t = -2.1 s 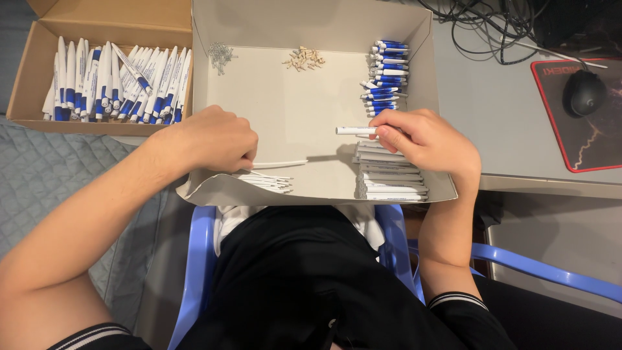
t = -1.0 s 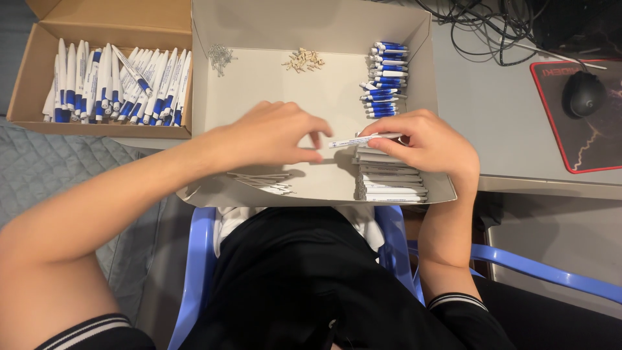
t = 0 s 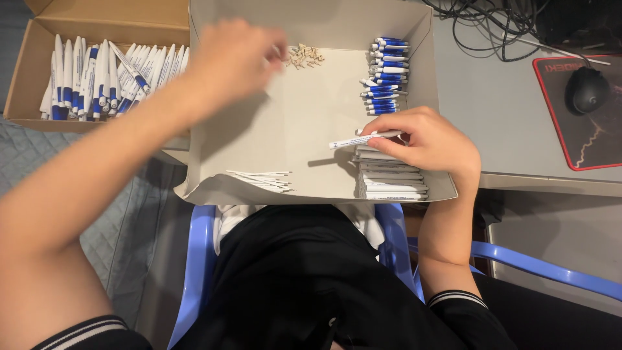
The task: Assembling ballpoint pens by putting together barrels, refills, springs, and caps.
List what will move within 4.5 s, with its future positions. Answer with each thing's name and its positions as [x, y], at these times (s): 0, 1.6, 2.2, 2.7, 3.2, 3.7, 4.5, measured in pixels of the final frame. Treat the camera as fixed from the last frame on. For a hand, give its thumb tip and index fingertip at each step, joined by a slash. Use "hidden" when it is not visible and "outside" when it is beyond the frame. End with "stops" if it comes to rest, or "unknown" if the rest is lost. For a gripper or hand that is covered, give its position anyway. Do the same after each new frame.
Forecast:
white pen barrel: [363, 139] [386, 131] [390, 196] stops
white pen barrel with blue print: [122, 58] hidden [124, 68] [97, 68] [200, 98] [329, 136] [340, 125]
blue and white pen cap: [142, 83] [142, 83] [139, 82] [181, 93] [231, 107] [292, 123] [299, 125]
left hand: [270, 64]/[280, 61] [147, 22]/[150, 28] [151, 93]/[138, 81] [117, 66]/[124, 58] unknown
right hand: [370, 141]/[364, 141] [401, 135]/[392, 126] [413, 200]/[407, 195] [406, 201]/[413, 201] [396, 177]/[393, 171] [362, 149]/[346, 111] [367, 128]/[351, 124]

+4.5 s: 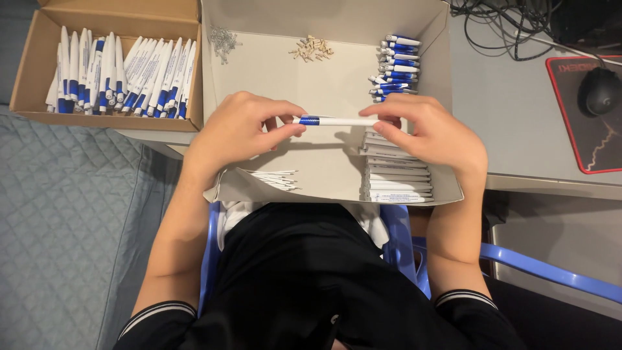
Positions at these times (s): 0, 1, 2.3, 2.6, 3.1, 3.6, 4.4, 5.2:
left hand: [295, 127]/[305, 122] [299, 126]/[311, 122] [300, 135]/[313, 126] [300, 135]/[319, 127] [301, 135]/[307, 136] [304, 140]/[310, 138] [300, 133]/[294, 148] [302, 132]/[303, 141]
right hand: [375, 125]/[359, 121] [377, 125]/[365, 131] [376, 123]/[397, 153] [377, 123]/[400, 152] [376, 122]/[402, 150] [376, 125]/[403, 152] [379, 128]/[380, 144] [373, 133]/[372, 136]

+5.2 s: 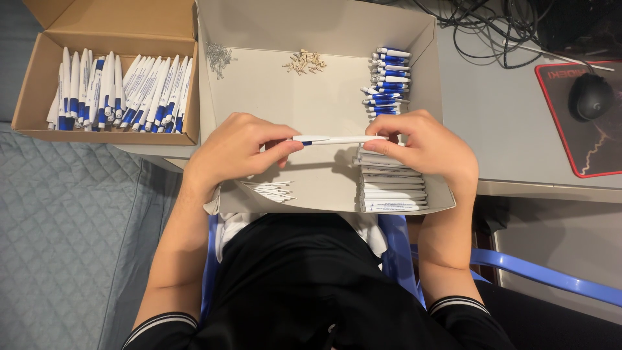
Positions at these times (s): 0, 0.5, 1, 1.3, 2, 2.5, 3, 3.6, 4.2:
left hand: [297, 144]/[298, 152] [299, 150]/[304, 139] [294, 142]/[303, 149] [296, 146]/[305, 146] [296, 146]/[305, 146] [298, 147]/[305, 145] [298, 154]/[306, 133] [292, 141]/[301, 149] [296, 152]/[304, 137]
right hand: [367, 143]/[365, 147] [372, 133]/[376, 157] [371, 139]/[370, 148] [371, 139]/[369, 150] [371, 137]/[372, 151] [372, 137]/[371, 149] [373, 134]/[377, 157] [371, 140]/[371, 148] [373, 134]/[376, 156]

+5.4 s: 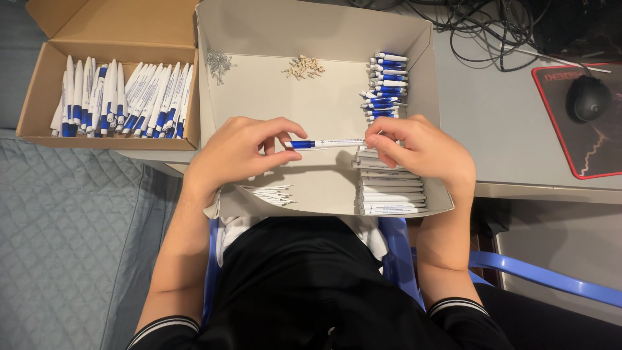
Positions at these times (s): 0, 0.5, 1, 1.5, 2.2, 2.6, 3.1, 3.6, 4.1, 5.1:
white pen barrel with blue print: [344, 143] [344, 144] [343, 143] [344, 144] [345, 142] [346, 142] [346, 141] [346, 141] [345, 138] [400, 116]
blue and white pen cap: [300, 144] [304, 146] [299, 147] [303, 146] [303, 145] [305, 144] [306, 143] [304, 144] [303, 141] [285, 108]
left hand: [296, 156]/[304, 136] [292, 146]/[299, 151] [298, 160]/[304, 137] [294, 150]/[302, 144] [294, 149]/[299, 147] [293, 146]/[296, 149] [295, 139]/[291, 155] [295, 136]/[283, 161] [295, 133]/[279, 160] [274, 105]/[276, 126]
right hand: [371, 138]/[367, 150] [370, 145]/[366, 147] [371, 141]/[366, 146] [370, 139]/[358, 149] [368, 140]/[356, 139] [368, 141]/[361, 143] [369, 139]/[364, 144] [369, 138]/[366, 144] [370, 139]/[367, 143] [423, 125]/[420, 125]

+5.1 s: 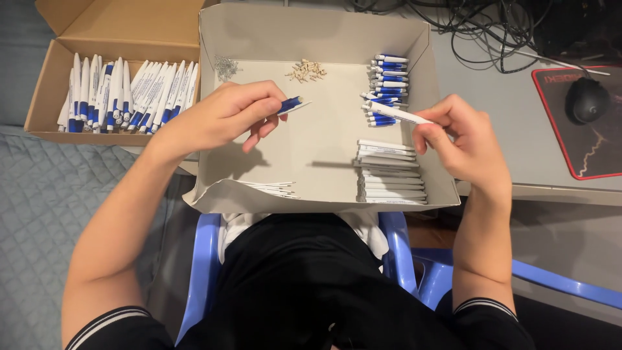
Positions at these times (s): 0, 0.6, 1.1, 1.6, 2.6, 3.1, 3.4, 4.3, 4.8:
white pen barrel with blue print: [400, 115] [378, 127] [374, 131] [371, 137] [377, 133] [354, 130] [350, 136] hidden hidden
blue and white pen cap: [289, 105] [278, 61] [300, 45] [329, 49] [387, 58] stops
left hand: [278, 102]/[279, 123] [274, 62]/[270, 75] [286, 43]/[293, 46] unknown
right hand: [423, 123]/[420, 124] [397, 135]/[393, 135] [396, 136]/[390, 137] [393, 140]/[386, 141] [398, 136]/[393, 137] [381, 132]/[377, 127] [361, 135]/[355, 126] [349, 145]/[352, 146] [349, 149]/[356, 153]

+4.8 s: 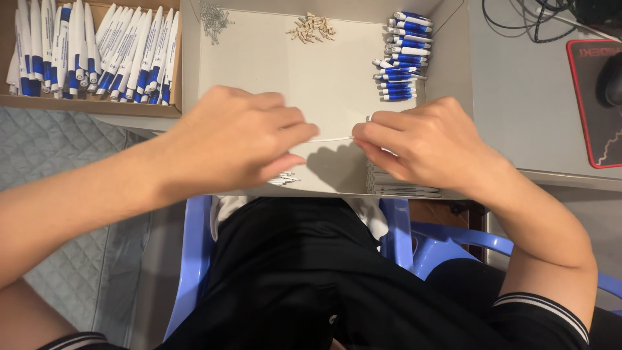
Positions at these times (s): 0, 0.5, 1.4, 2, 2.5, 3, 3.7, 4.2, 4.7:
white pen barrel with blue print: hidden [382, 157] [385, 138] [379, 135] [374, 137] [376, 136] [395, 128] [407, 150] [395, 188]
thin white ink refill: [323, 140] [326, 146] [276, 164] hidden hidden hidden [263, 163] stops
left hand: [300, 159]/[295, 139] [293, 133]/[283, 145] [229, 156]/[230, 167] [331, 148]/[326, 144] [338, 144]/[329, 146] [335, 135]/[328, 138] [198, 25]/[213, 29] unknown
right hand: [364, 132]/[372, 137] [359, 144]/[361, 145] [361, 134]/[358, 122] [358, 134]/[349, 130] [356, 139]/[353, 133] [356, 139]/[358, 133] [389, 135]/[376, 124] [402, 154]/[389, 145] [401, 191]/[392, 187]

